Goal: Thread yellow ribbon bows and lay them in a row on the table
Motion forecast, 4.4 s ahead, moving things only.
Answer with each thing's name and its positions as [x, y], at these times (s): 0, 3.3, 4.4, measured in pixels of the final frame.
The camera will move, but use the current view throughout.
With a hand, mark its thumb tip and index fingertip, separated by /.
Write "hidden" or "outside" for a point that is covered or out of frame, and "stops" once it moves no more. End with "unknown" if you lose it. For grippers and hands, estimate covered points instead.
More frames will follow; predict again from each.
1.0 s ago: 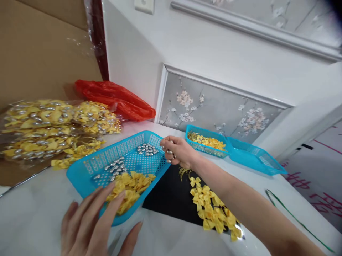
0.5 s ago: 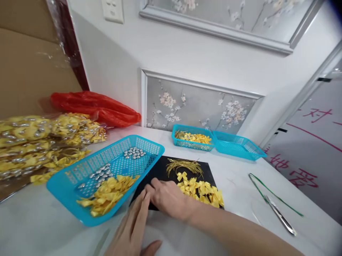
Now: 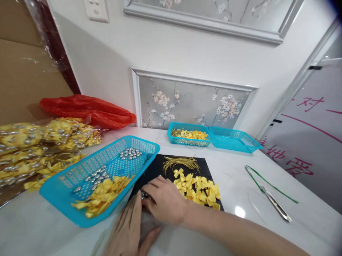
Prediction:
large blue plastic basket: [103, 178] [101, 189] [102, 184]
handful of silver heart beads: [145, 195] [158, 213] [158, 213]
handful of silver heart beads: hidden [136, 146] [148, 196]
left hand: [154, 223]/[140, 195] [104, 229]/[117, 218] unknown
right hand: [142, 199]/[142, 193] [130, 151]/[135, 152] [158, 199]/[155, 200]

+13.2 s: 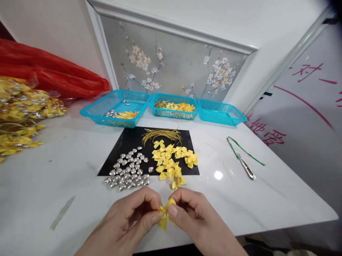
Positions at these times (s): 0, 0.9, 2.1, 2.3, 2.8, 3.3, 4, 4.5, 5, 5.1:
yellow ribbon bow: [166, 212] [167, 213] [166, 213] [168, 210] [166, 206] [166, 205] [160, 208] [155, 200] [158, 206] [157, 204]
left hand: [164, 206]/[156, 218] [165, 204]/[160, 221] [167, 200]/[160, 218] [165, 201]/[164, 214] [160, 193]/[161, 195] [167, 203]/[161, 199] [168, 206]/[163, 224] [158, 202]/[153, 212] [142, 200]/[151, 197] [153, 201]/[157, 207]
right hand: [166, 203]/[170, 218] [169, 202]/[170, 217] [164, 208]/[166, 218] [166, 206]/[167, 216] [169, 200]/[169, 211] [173, 200]/[171, 201] [162, 203]/[166, 210] [162, 191]/[162, 195] [161, 191]/[165, 211] [161, 192]/[164, 213]

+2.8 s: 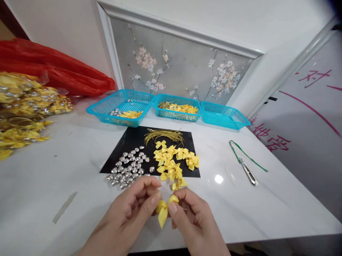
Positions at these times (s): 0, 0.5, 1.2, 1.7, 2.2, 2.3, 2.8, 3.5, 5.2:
yellow ribbon bow: [166, 207] [166, 206] [160, 208] [156, 200] [158, 206] [157, 204] [167, 207] [167, 197] hidden
left hand: [160, 193]/[162, 196] [167, 203]/[161, 199] [168, 207]/[162, 225] [158, 202]/[153, 212] [142, 199]/[151, 197] [154, 200]/[157, 207] [173, 203]/[165, 226] [172, 193]/[167, 209] unknown
right hand: [169, 200]/[169, 212] [173, 200]/[171, 201] [162, 203]/[166, 210] [162, 192]/[162, 195] [161, 191]/[165, 211] [162, 192]/[164, 213] [171, 192]/[173, 210] [175, 193]/[173, 211] [191, 182]/[186, 189]

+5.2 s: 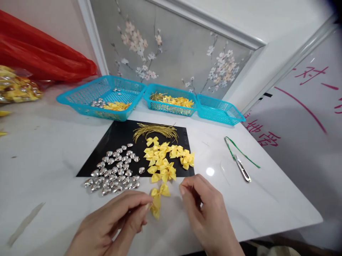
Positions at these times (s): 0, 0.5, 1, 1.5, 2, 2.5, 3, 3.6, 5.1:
yellow ribbon bow: hidden hidden hidden hidden hidden [146, 212] hidden hidden [151, 218]
yellow ribbon bow: [161, 191] [164, 191] [154, 218] [153, 220] [159, 219] [164, 212] [159, 213] [158, 215] [161, 216]
right hand: [185, 187]/[180, 194] [178, 189]/[173, 197] [170, 216]/[165, 217] [165, 206]/[170, 219] [169, 201]/[168, 214] [174, 194]/[176, 214] [166, 205]/[164, 198] [166, 200]/[159, 205] [180, 176]/[177, 183]

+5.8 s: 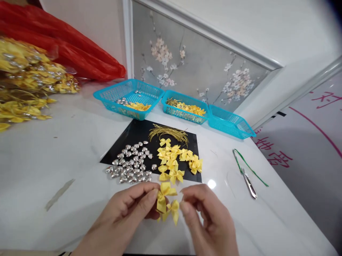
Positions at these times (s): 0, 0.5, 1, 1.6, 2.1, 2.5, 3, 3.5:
yellow ribbon bow: hidden hidden hidden hidden [164, 212] [154, 204] stops
yellow ribbon bow: [165, 195] [171, 206] [174, 203] [169, 201] [180, 196] stops
left hand: [159, 190]/[164, 192] [169, 199]/[170, 210] [155, 185]/[164, 198] [171, 198]/[162, 220] [155, 180]/[161, 192] [150, 186]/[149, 185] unknown
right hand: [180, 199]/[178, 196] [177, 193]/[178, 207] [181, 192]/[179, 212] [170, 197]/[174, 210] [183, 188]/[183, 204] [196, 187]/[193, 197] [189, 171]/[181, 167] [187, 177]/[182, 179]

